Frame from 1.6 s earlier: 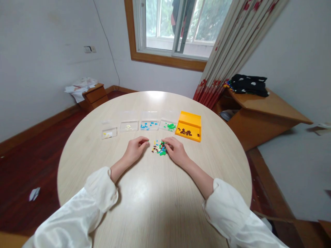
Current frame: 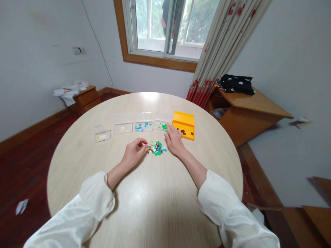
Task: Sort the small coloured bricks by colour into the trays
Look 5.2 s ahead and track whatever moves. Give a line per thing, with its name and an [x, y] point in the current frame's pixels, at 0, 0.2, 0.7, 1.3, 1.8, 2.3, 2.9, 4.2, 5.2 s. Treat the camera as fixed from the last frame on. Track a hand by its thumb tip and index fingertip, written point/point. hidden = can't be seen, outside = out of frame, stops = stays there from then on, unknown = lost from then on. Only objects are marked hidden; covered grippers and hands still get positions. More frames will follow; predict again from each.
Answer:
right hand: [166, 133]/[165, 125] [166, 135]/[164, 126] [158, 145]/[150, 142] [158, 147]/[150, 145] [160, 140]/[156, 139] [161, 143]/[156, 145] [157, 144]/[156, 144] [160, 141]/[157, 142] [151, 146]/[149, 146]

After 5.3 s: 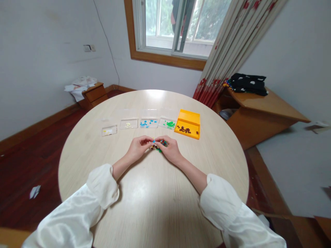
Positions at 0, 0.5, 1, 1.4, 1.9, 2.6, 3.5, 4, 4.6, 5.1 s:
small blue brick: [154, 142] [155, 144] [154, 143] [150, 140] [140, 124] [145, 123] hidden hidden hidden hidden
small white brick: hidden hidden hidden hidden hidden hidden [149, 128] [141, 125] [139, 123] hidden
left hand: [156, 144]/[154, 142] [156, 144]/[156, 144] [155, 144]/[155, 144] [150, 139]/[149, 142] [139, 124]/[141, 123] [142, 124]/[145, 124] [150, 129]/[151, 130] [141, 126]/[143, 125] [140, 124]/[141, 125] [148, 127]/[150, 128]

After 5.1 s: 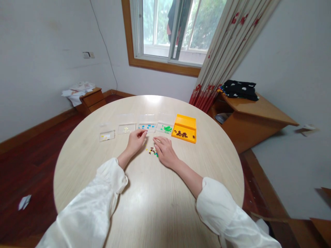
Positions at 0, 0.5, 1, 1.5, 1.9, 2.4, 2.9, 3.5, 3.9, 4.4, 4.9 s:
small yellow brick: hidden [150, 137] [148, 139] [138, 130] [102, 131] hidden hidden hidden hidden hidden hidden
small yellow brick: hidden hidden hidden [147, 150] [147, 150] [147, 150] [147, 147] [132, 130] [102, 130] [104, 137] hidden
small yellow brick: hidden hidden hidden hidden hidden hidden hidden hidden hidden [148, 148] [156, 143]
left hand: [146, 132]/[148, 132] [147, 136]/[150, 136] [146, 140]/[148, 141] [137, 132]/[138, 134] [100, 132]/[100, 133] [116, 129]/[113, 134] [144, 145]/[147, 147] [131, 132]/[132, 135] [102, 132]/[103, 132] [109, 126]/[110, 127] [151, 141]/[154, 141]
right hand: [155, 146]/[150, 140] [158, 143]/[153, 138] [158, 143]/[153, 138] [158, 143]/[153, 139] [158, 143]/[153, 139] [158, 143]/[153, 139] [158, 143]/[152, 139] [147, 158]/[143, 155] [148, 156]/[144, 155] [150, 152]/[146, 151] [157, 143]/[158, 143]

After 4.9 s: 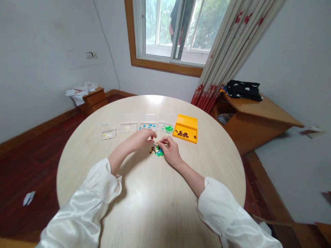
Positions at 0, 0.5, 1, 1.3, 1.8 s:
small yellow brick: [157, 143] [158, 143] [107, 129] [104, 131] [105, 137]
left hand: [152, 140]/[154, 140] [155, 142]/[155, 144] [106, 130]/[107, 131] [104, 132]/[104, 133] [104, 131]/[104, 132]
right hand: [158, 143]/[159, 143] [159, 143]/[159, 144] [158, 149]/[156, 149] [158, 150]/[156, 149] [156, 151]/[155, 150]

